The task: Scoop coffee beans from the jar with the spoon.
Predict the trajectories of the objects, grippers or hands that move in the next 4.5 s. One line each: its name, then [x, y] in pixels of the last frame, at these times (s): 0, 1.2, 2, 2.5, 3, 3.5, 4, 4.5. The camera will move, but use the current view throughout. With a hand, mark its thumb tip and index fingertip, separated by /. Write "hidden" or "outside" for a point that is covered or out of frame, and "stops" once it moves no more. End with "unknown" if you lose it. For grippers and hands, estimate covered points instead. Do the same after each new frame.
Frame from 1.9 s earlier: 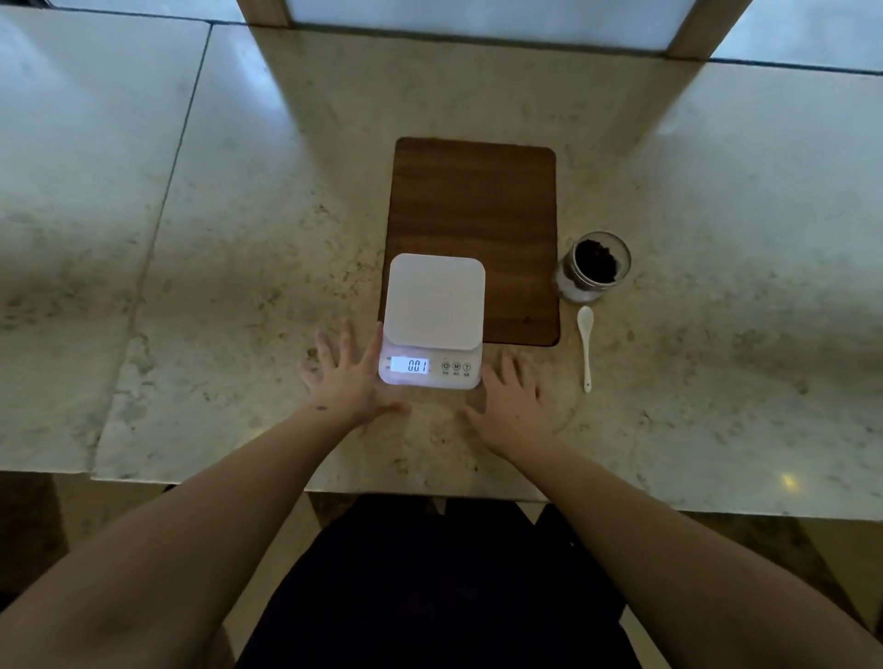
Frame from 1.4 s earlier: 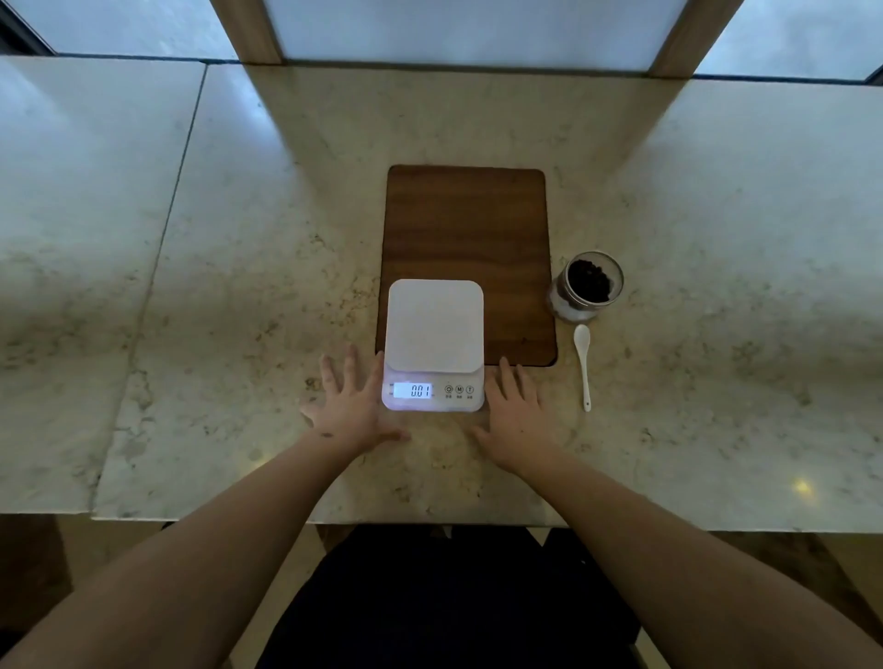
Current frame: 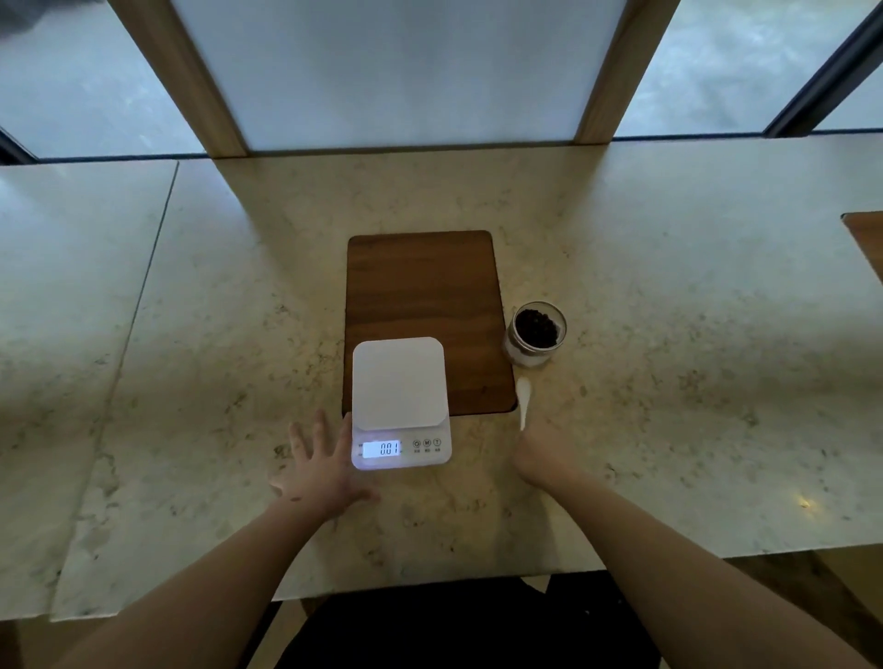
small white spoon: [523, 410] [532, 352] [554, 344] [549, 345] [548, 350] [546, 350] stops
right hand: [517, 434]/[518, 427] [537, 370]/[539, 366] [573, 356]/[570, 359] [573, 357]/[568, 361] [570, 362]/[562, 362] [564, 361]/[563, 361] [560, 362]/[559, 365] [559, 366]/[557, 370]

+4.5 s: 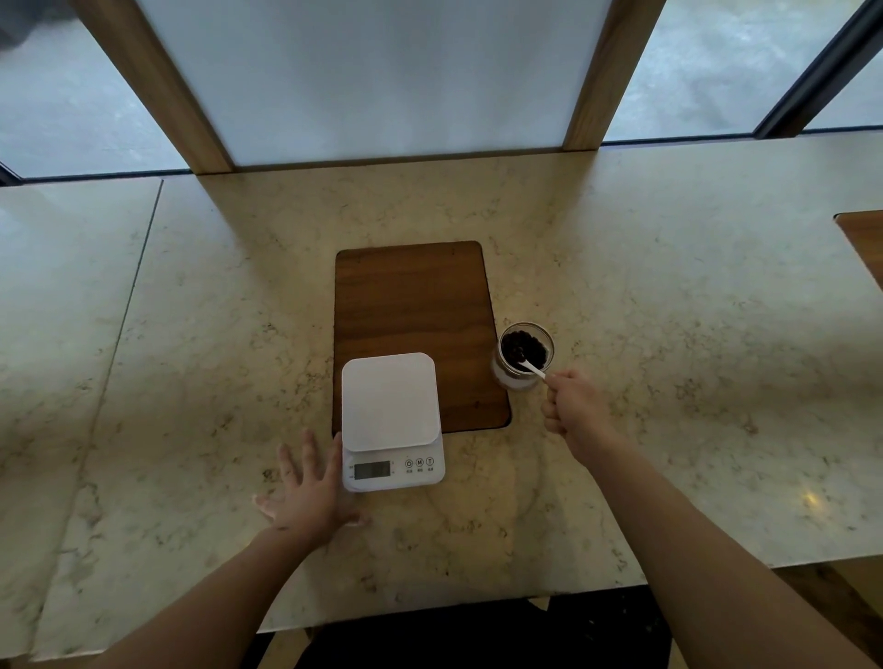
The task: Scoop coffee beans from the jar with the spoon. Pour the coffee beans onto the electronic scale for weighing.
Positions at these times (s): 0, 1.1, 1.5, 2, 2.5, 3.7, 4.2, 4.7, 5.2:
small white spoon: [534, 370] [535, 365] [537, 362] [536, 366] [537, 364] [546, 359] [504, 359] [448, 383] [427, 396]
spoonful of coffee beans: hidden hidden hidden hidden hidden [525, 339] [484, 341] [426, 369] [406, 384]
right hand: [551, 380]/[550, 384] [556, 379]/[552, 386] [559, 369]/[553, 376] [555, 377]/[554, 379] [556, 376]/[553, 382] [567, 375]/[563, 380] [529, 370]/[522, 378] [472, 393]/[466, 398] [450, 403]/[446, 410]

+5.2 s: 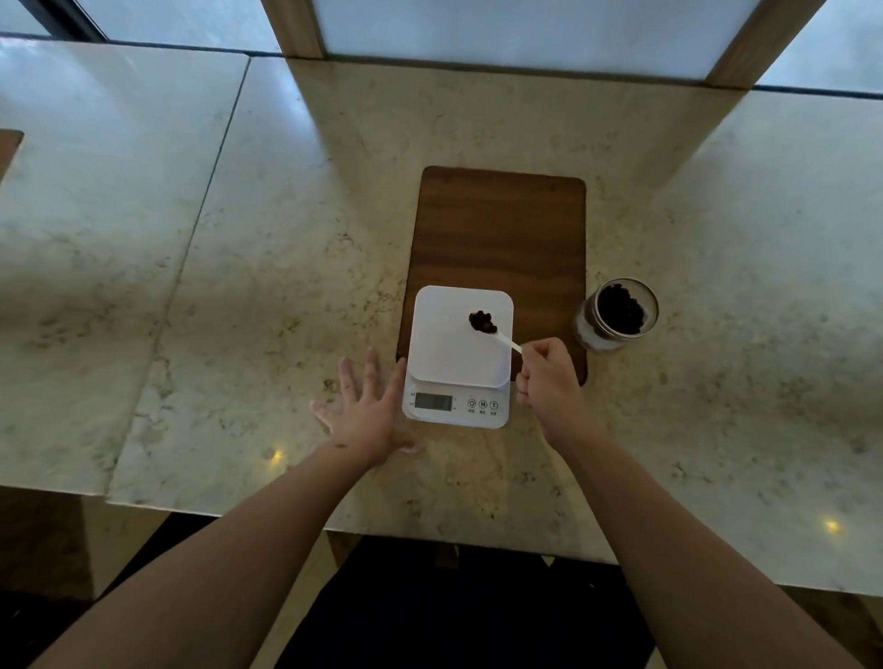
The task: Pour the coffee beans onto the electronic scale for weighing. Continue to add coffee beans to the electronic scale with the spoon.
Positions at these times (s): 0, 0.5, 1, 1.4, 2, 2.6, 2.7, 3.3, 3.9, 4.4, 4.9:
small white spoon: [504, 339] [497, 340] [498, 339] [500, 336] [558, 319] [663, 311] [657, 313] [639, 322] [631, 327] [628, 330] [621, 330]
right hand: [528, 352]/[522, 358] [521, 350]/[510, 356] [514, 360]/[506, 361] [513, 377]/[513, 368] [573, 349]/[554, 349] [682, 329]/[679, 334] [679, 328]/[676, 338] [665, 342]/[658, 342] [655, 338]/[648, 347] [650, 341]/[639, 348] [638, 348]/[631, 351]

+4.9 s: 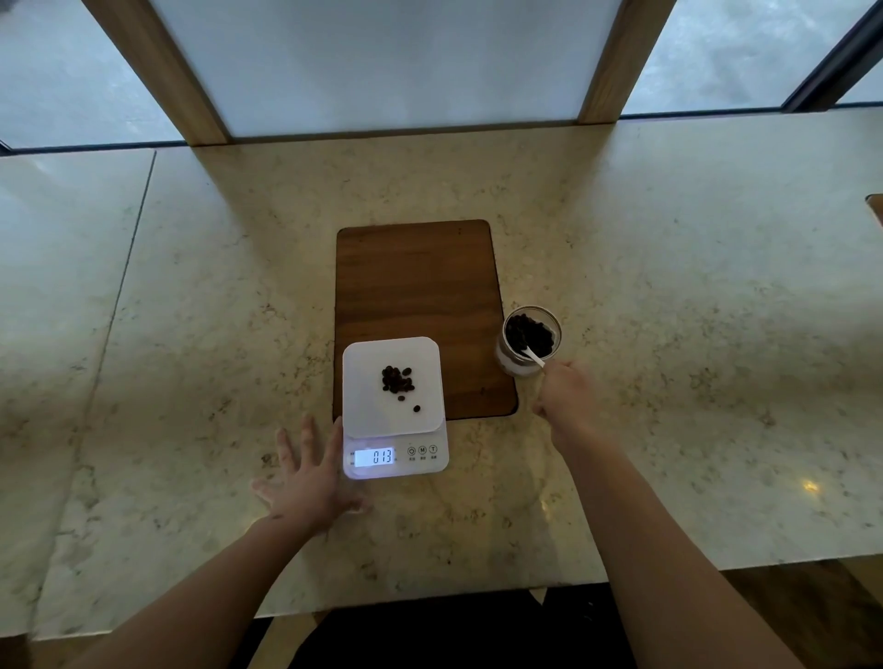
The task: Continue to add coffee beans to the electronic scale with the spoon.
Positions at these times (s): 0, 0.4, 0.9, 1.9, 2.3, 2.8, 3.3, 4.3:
small white spoon: [534, 356] [534, 356] [533, 354] [534, 349] [544, 340] [538, 349] [538, 352] [539, 357]

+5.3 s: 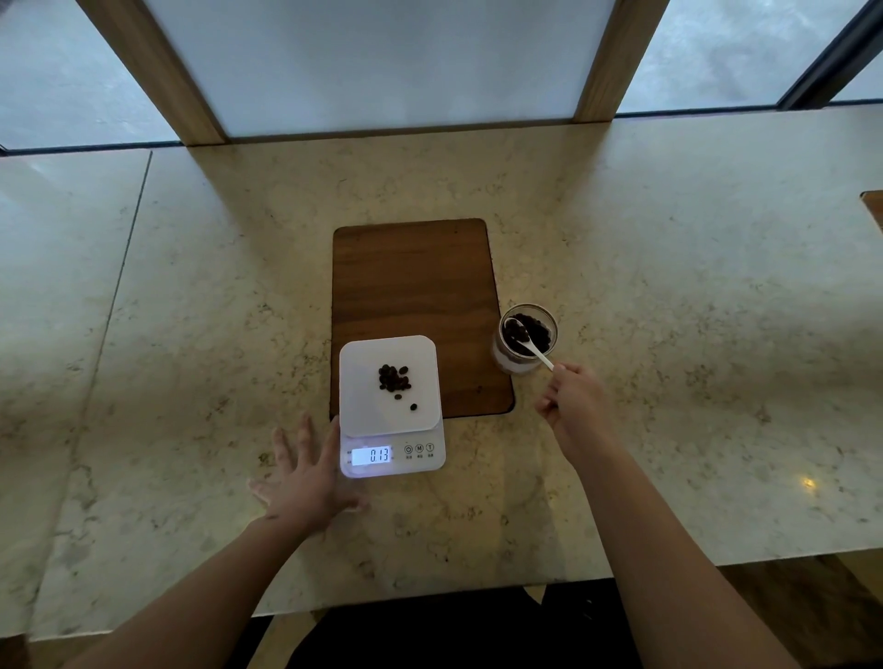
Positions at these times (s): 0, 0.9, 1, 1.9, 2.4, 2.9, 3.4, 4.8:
small white spoon: [537, 353] [485, 358] [468, 365] [436, 377] [434, 377] [433, 373] [436, 373] [530, 412]
spoonful of coffee beans: [517, 331] [465, 342] [446, 350] [414, 365] [410, 367] hidden hidden hidden
right hand: [557, 376]/[550, 370] [513, 374]/[501, 377] [496, 380]/[484, 382] [461, 386]/[451, 391] [459, 384]/[450, 388] [454, 389]/[439, 383] [459, 395]/[446, 381] [548, 440]/[532, 438]

